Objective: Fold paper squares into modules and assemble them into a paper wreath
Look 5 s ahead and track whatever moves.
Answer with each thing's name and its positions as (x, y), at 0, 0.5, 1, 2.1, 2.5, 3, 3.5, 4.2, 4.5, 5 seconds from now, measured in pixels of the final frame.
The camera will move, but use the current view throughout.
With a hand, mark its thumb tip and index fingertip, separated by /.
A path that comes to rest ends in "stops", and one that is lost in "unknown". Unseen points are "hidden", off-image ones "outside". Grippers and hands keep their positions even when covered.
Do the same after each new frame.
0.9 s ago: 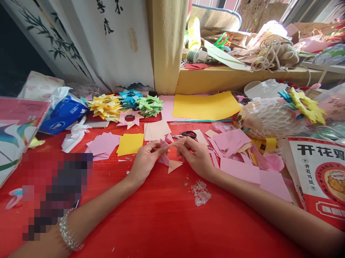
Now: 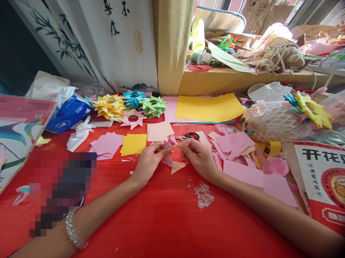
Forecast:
partial pink and peach paper wreath: (170, 158) (170, 159) (173, 157) (175, 158) (174, 158) (175, 159) (173, 165) (171, 164) (172, 160) (162, 138)
left hand: (174, 147)/(173, 152) (175, 148)/(175, 153) (175, 151)/(177, 153) (176, 150)/(178, 151) (175, 151)/(178, 154) (176, 151)/(177, 153) (174, 150)/(168, 165) (176, 150)/(168, 162) (174, 148)/(168, 159) (173, 148)/(170, 151)
right hand: (181, 146)/(179, 150) (183, 146)/(178, 150) (184, 146)/(179, 150) (184, 149)/(181, 148) (184, 149)/(182, 149) (185, 148)/(181, 151) (180, 149)/(179, 159) (175, 148)/(187, 160) (177, 145)/(184, 157) (180, 140)/(181, 151)

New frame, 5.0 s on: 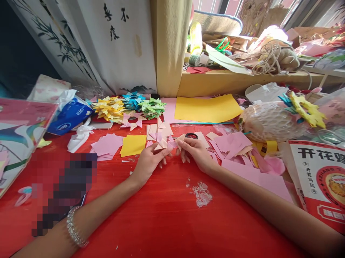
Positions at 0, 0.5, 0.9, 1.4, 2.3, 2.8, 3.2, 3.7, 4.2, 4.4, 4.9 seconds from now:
partial pink and peach paper wreath: (161, 138) (162, 136) (162, 137) (163, 139) (176, 142) (176, 159) (177, 161) (175, 143) (171, 151) (172, 153) (171, 151)
left hand: (172, 148)/(169, 151) (168, 145)/(169, 150) (170, 146)/(170, 152) (164, 142)/(161, 144) (163, 141)/(164, 145) (168, 144)/(171, 153) (172, 149)/(172, 156) (158, 138)/(158, 138) (167, 144)/(168, 142) (173, 151)/(170, 149) (172, 150)/(169, 139)
right hand: (179, 140)/(179, 151) (176, 142)/(177, 155) (178, 141)/(179, 154) (170, 152)/(175, 165) (182, 137)/(181, 144) (174, 150)/(173, 155) (174, 150)/(173, 155) (182, 139)/(178, 138) (180, 145)/(178, 143) (186, 133)/(176, 139) (172, 155)/(167, 149)

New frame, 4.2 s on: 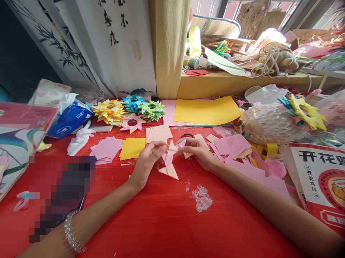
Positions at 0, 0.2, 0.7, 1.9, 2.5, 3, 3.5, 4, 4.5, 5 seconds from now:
partial pink and peach paper wreath: (170, 155) (172, 157) (170, 155) (163, 159) (161, 160) (168, 160) (168, 160) (165, 166) (167, 161) (167, 163)
pink folded paper module: hidden hidden hidden (175, 149) (177, 144) (184, 152) (183, 152) (178, 150) (178, 144) (180, 145)
left hand: (166, 148)/(167, 146) (172, 154)/(170, 152) (172, 154)/(168, 142) (166, 147)/(167, 149) (164, 145)/(164, 144) (168, 148)/(168, 147) (170, 150)/(171, 151) (172, 153)/(171, 152) (168, 149)/(165, 146) (170, 150)/(169, 149)
right hand: (179, 148)/(177, 147) (185, 137)/(175, 143) (172, 158)/(167, 152) (175, 156)/(174, 146) (181, 140)/(176, 141) (178, 143)/(182, 152) (177, 146)/(184, 155) (173, 153)/(177, 160) (178, 146)/(177, 147) (178, 146)/(180, 150)

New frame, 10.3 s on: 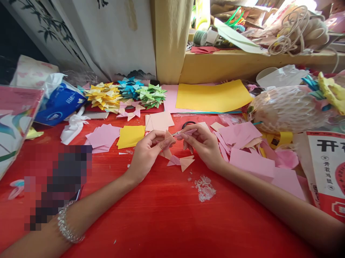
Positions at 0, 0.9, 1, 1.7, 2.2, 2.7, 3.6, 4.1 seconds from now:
pink folded paper module: (186, 133) (185, 133) (185, 133) (187, 136) (188, 140) (189, 141) (189, 144) (187, 141)
right hand: (184, 136)/(183, 134) (183, 136)/(181, 136) (182, 136)/(181, 137) (183, 139)/(183, 135) (181, 143)/(182, 140) (182, 144)/(182, 141) (182, 146)/(187, 147) (181, 142)/(183, 141)

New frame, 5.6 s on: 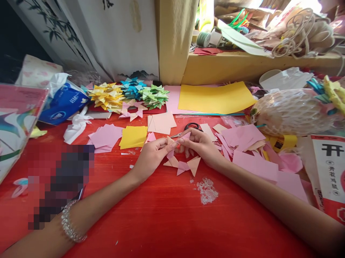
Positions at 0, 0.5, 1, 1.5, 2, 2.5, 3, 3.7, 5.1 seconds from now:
partial pink and peach paper wreath: (178, 160) (179, 161) (179, 163) (180, 162) (179, 165) (183, 190) (182, 191) (181, 193) (183, 163)
pink folded paper module: (184, 138) (185, 139) (183, 143) (184, 139) (182, 143) (196, 170) (196, 169) (196, 172) (176, 145)
peach folded paper module: (145, 143) (145, 143) (145, 143) (145, 143) (145, 143) (145, 143) (145, 143) (154, 151) (194, 143)
left hand: (178, 144)/(174, 154) (179, 146)/(176, 154) (181, 148)/(174, 157) (181, 148)/(174, 157) (182, 150)/(175, 157) (192, 169)/(179, 175) (193, 169)/(180, 175) (193, 172)/(183, 178) (183, 148)/(180, 150)
right hand: (179, 139)/(181, 142) (178, 142)/(181, 143) (177, 145)/(183, 147) (178, 141)/(185, 146) (179, 140)/(186, 147) (159, 137)/(146, 137) (152, 133)/(149, 131) (162, 148)/(152, 153) (191, 145)/(189, 142)

